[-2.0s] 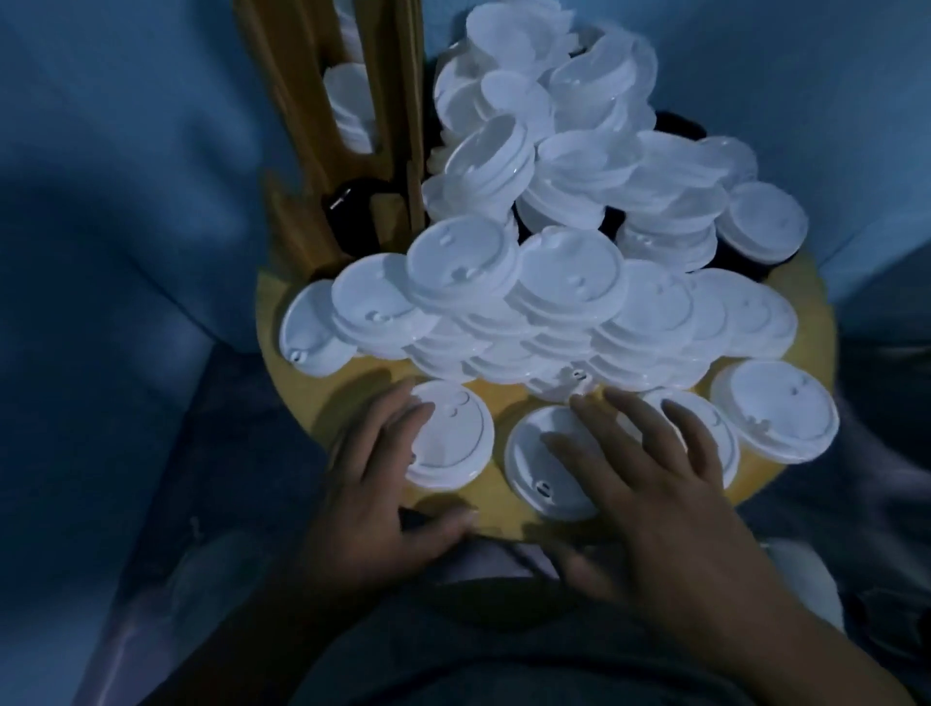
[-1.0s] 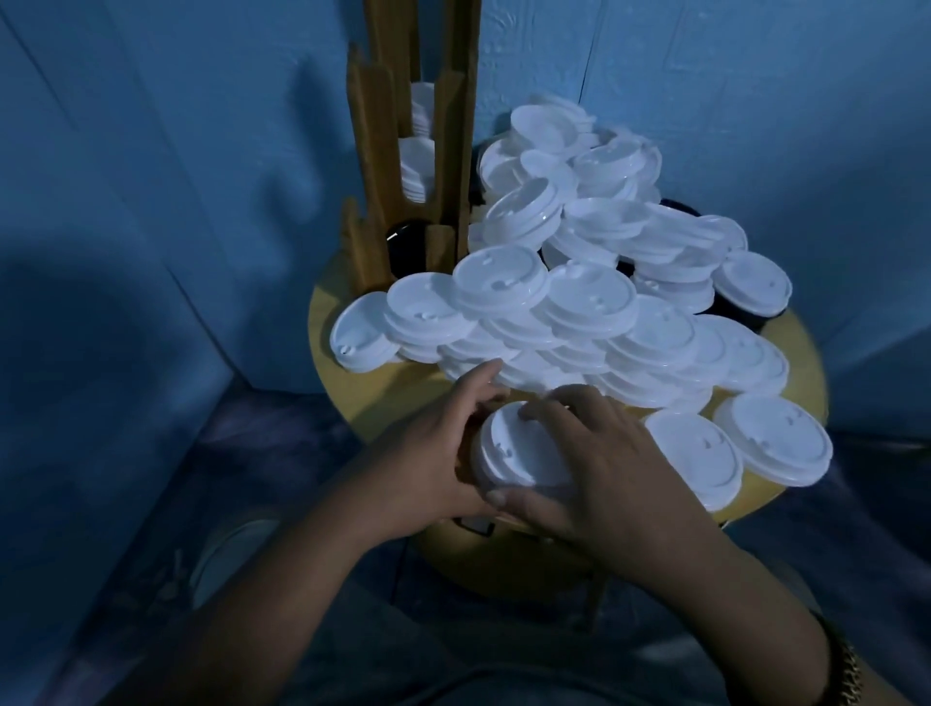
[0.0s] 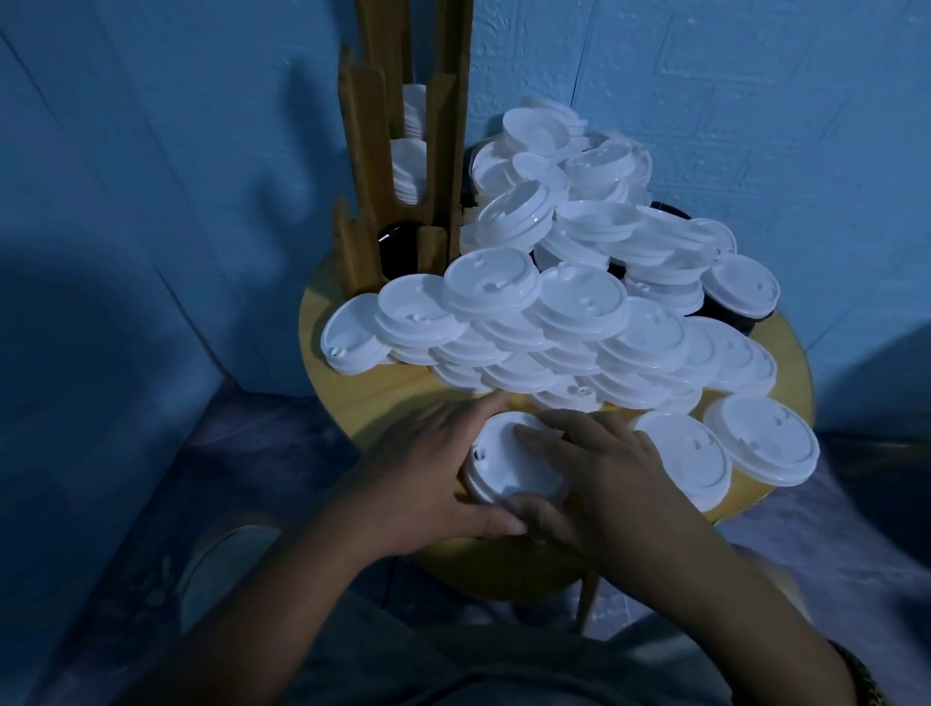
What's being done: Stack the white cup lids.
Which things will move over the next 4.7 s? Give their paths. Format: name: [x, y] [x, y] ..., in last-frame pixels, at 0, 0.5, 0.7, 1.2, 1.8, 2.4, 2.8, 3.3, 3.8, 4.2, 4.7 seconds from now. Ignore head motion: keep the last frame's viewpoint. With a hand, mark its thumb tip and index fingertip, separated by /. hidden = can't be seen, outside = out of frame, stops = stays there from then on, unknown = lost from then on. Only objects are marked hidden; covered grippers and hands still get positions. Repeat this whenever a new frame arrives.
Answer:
white cup lid stack: [509, 469] [524, 471] [518, 470] [527, 473] [540, 471] [541, 468] [536, 469] [540, 471] stops
white cup lid: [679, 460] [657, 460] [643, 468] [615, 454] [554, 457] stops
white cup lid: [762, 437] [762, 437] [762, 437] [762, 437] [762, 437] [762, 437] [762, 437] [762, 437] [762, 437] [756, 435] [682, 458]
left hand: [527, 527]/[514, 386] [540, 521]/[531, 394] [536, 519]/[527, 392] [548, 527]/[526, 374] [551, 535]/[539, 381] [549, 519]/[534, 377] [550, 524]/[528, 374] [556, 526]/[526, 369] [551, 528]/[542, 384] [554, 525]/[542, 396] [560, 525]/[550, 396]
right hand: [512, 498]/[521, 438] [646, 525]/[648, 463] [633, 520]/[627, 464] [572, 507]/[615, 405] [544, 509]/[539, 414] [556, 502]/[541, 416] [551, 505]/[535, 423] [544, 499]/[540, 408] [548, 502]/[526, 424] [698, 463]/[711, 415] [670, 517]/[672, 477]

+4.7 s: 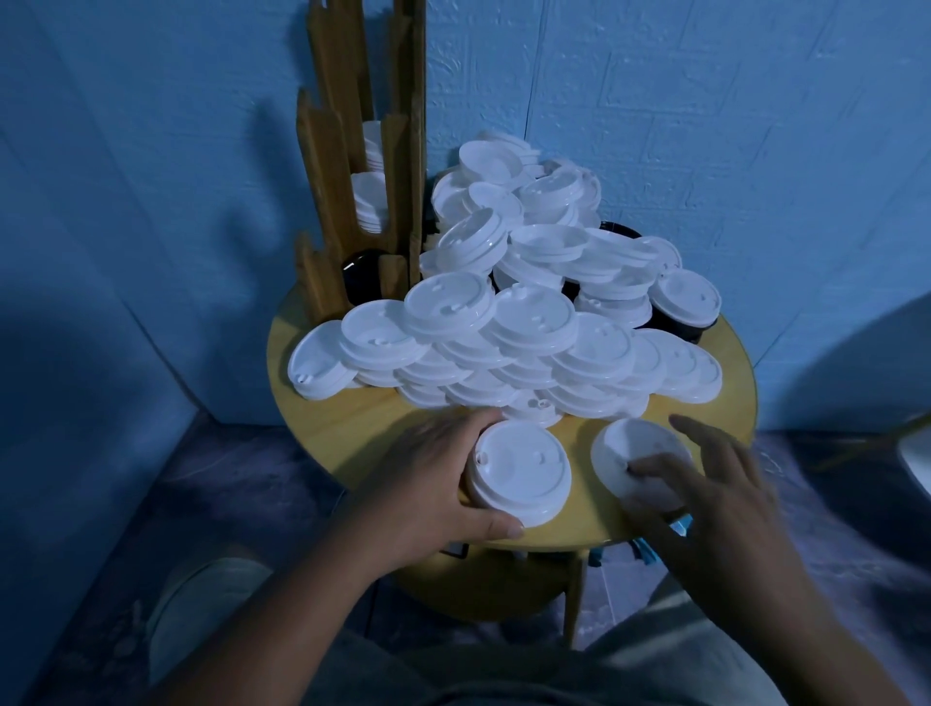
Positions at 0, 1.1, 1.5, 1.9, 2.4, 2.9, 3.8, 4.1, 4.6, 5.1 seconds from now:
white cup lid stack: [518, 483] [518, 482] [517, 484] [514, 481] [483, 472] [486, 478] [515, 486] [513, 487] [514, 485] [507, 481]
white cup lid: [640, 463] [518, 462] [518, 464] [515, 463] [482, 450] [483, 459] hidden hidden hidden hidden
white cup lid: [448, 304] [448, 304] [448, 304] [448, 304] [449, 306] [495, 379] [519, 464] [517, 465] stops
left hand: [522, 534]/[509, 411] [523, 540]/[493, 384] [524, 541]/[504, 400] [521, 541]/[511, 406] [483, 523]/[484, 410] [497, 534]/[490, 423] [520, 544]/[504, 409] [515, 542]/[505, 411] [526, 552]/[507, 406] [417, 362]/[366, 266]
right hand: [627, 519]/[626, 481] [497, 512]/[525, 415] [505, 520]/[520, 416] [497, 521]/[523, 413] [436, 329]/[442, 247] [480, 430]/[508, 319] [499, 514]/[530, 402] [483, 509]/[505, 409] [496, 527]/[506, 416] [490, 516]/[505, 409]

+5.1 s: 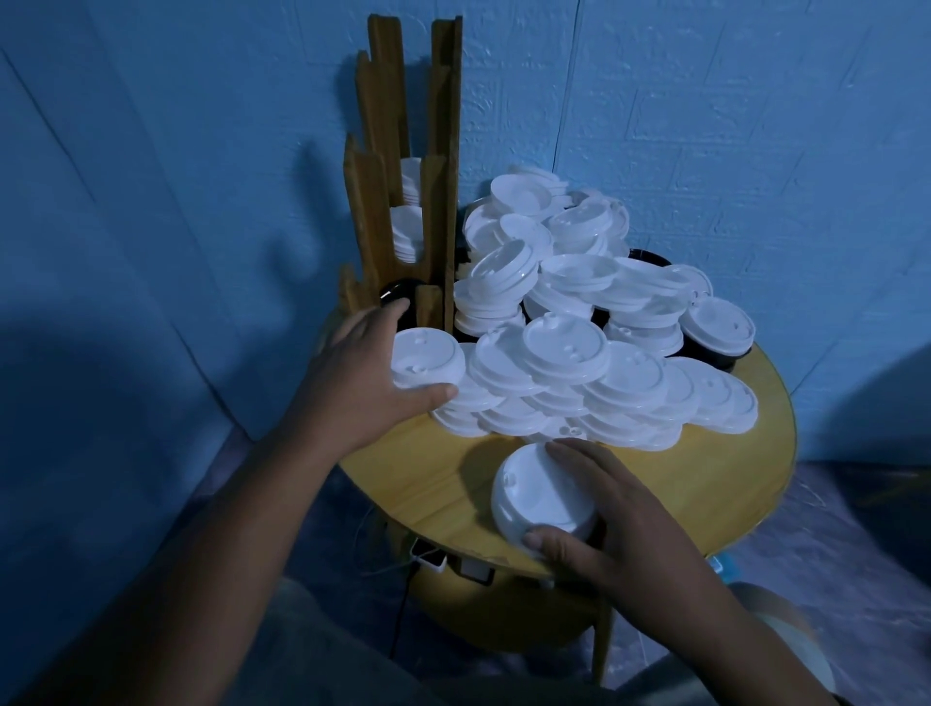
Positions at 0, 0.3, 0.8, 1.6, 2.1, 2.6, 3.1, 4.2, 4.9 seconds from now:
white cup lid: [422, 360] [429, 348] [557, 476] [556, 487] [553, 483] [559, 485] [556, 483] hidden hidden
white cup lid: [364, 385] [364, 385] [364, 385] [364, 385] [364, 385] [364, 385] [365, 381] [562, 483] [555, 486]
left hand: [452, 389]/[405, 296] [457, 401]/[415, 293] [546, 545]/[562, 396] [554, 562]/[523, 410] [549, 558]/[531, 419] [543, 548]/[528, 417] [397, 395]/[331, 357] [568, 575]/[544, 414] [557, 564]/[552, 432]
right hand: [526, 544]/[538, 436] [528, 544]/[538, 436] [566, 539]/[569, 424] [542, 539]/[539, 425] [522, 533]/[534, 422] [533, 534]/[539, 425] [534, 541]/[549, 428] [549, 539]/[557, 435] [575, 426]/[600, 355]

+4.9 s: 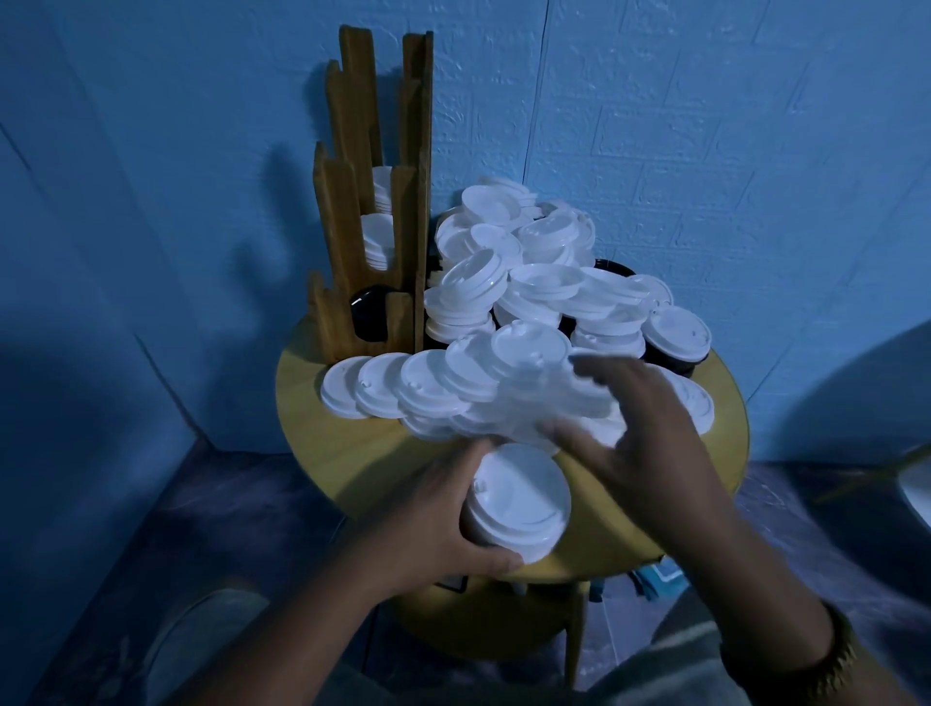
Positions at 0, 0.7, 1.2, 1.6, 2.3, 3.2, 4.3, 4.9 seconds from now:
white cup lid: [529, 351] [532, 488] [522, 483] [521, 485] [523, 483] hidden hidden hidden
white cup lid: [587, 378] [587, 378] [587, 378] [587, 378] [597, 380] [524, 481] hidden hidden
white cup lid: [479, 364] [479, 364] [479, 364] [479, 364] [479, 364] [479, 364] [533, 443] [517, 476]
left hand: [523, 566]/[519, 437] [534, 572]/[510, 424] [529, 571]/[503, 418] [529, 570]/[502, 417] [524, 561]/[517, 435] [534, 575]/[507, 421] [533, 550]/[506, 432] [525, 559]/[494, 413]
right hand: [538, 429]/[564, 361] [544, 552]/[532, 434] [520, 535]/[492, 464] [526, 537]/[495, 477] [571, 395]/[593, 334] [476, 534]/[509, 424] [525, 503]/[521, 381] [497, 517]/[481, 420]

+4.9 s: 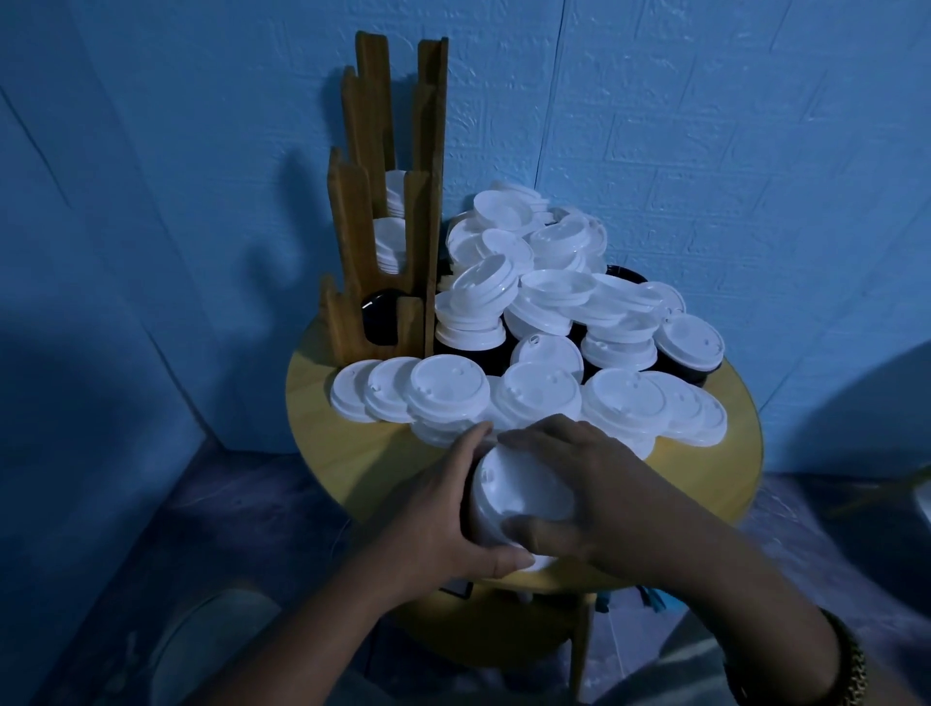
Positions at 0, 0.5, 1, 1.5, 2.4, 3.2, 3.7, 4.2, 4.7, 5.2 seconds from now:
white cup lid: [538, 395] [545, 390] [554, 402] [530, 479] [541, 480] hidden hidden hidden hidden hidden
white cup lid: [624, 400] [624, 400] [624, 400] [624, 400] [629, 392] [540, 472] [543, 475] [540, 478] hidden hidden
white cup lid: hidden hidden hidden hidden hidden [593, 415] [593, 415] [586, 415] [539, 473] [537, 472]
left hand: [534, 569]/[504, 420] [534, 566]/[522, 445] [542, 558]/[517, 438] [545, 573]/[519, 445] [548, 566]/[526, 435] stops
right hand: [506, 525]/[491, 427] [531, 409]/[535, 339] [518, 448]/[531, 347] [474, 530]/[514, 433] [587, 416]/[638, 348] [481, 520]/[527, 406] [529, 491]/[530, 408] [566, 438]/[575, 370] [502, 527]/[511, 412] [486, 506]/[509, 396]

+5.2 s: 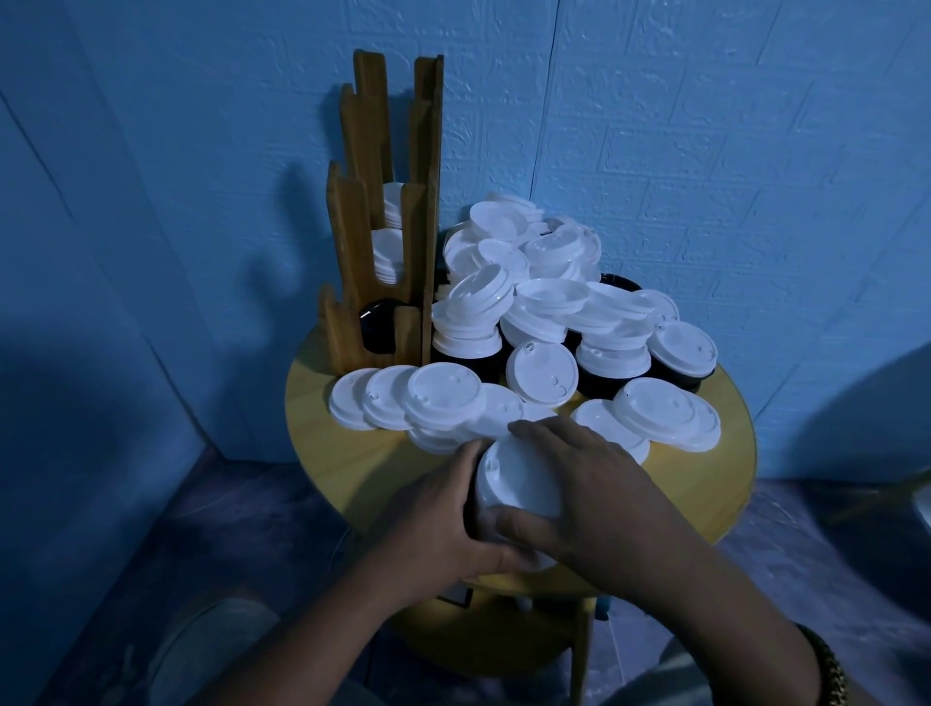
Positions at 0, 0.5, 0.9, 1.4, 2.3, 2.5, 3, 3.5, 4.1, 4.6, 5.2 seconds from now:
white cup lid: [656, 409] [652, 408] [657, 414] [538, 464] [541, 467] [541, 469] hidden hidden hidden hidden hidden
white cup lid: [610, 432] [610, 432] [610, 432] [610, 432] [619, 458] [625, 471] [538, 462] [544, 462] [550, 462] [549, 464] hidden
white cup lid: [688, 422] [688, 422] [688, 422] [688, 422] [688, 422] [688, 422] [688, 422] [688, 422] [652, 444] [652, 429] [545, 467]
right hand: [481, 511]/[504, 403] [641, 414]/[672, 376] [628, 427]/[673, 380] [513, 510]/[514, 410] [600, 474]/[607, 430] [597, 497]/[608, 449] [519, 519]/[508, 420] [496, 505]/[544, 421] [646, 461]/[640, 424] [615, 443]/[646, 389] [511, 513]/[519, 423]

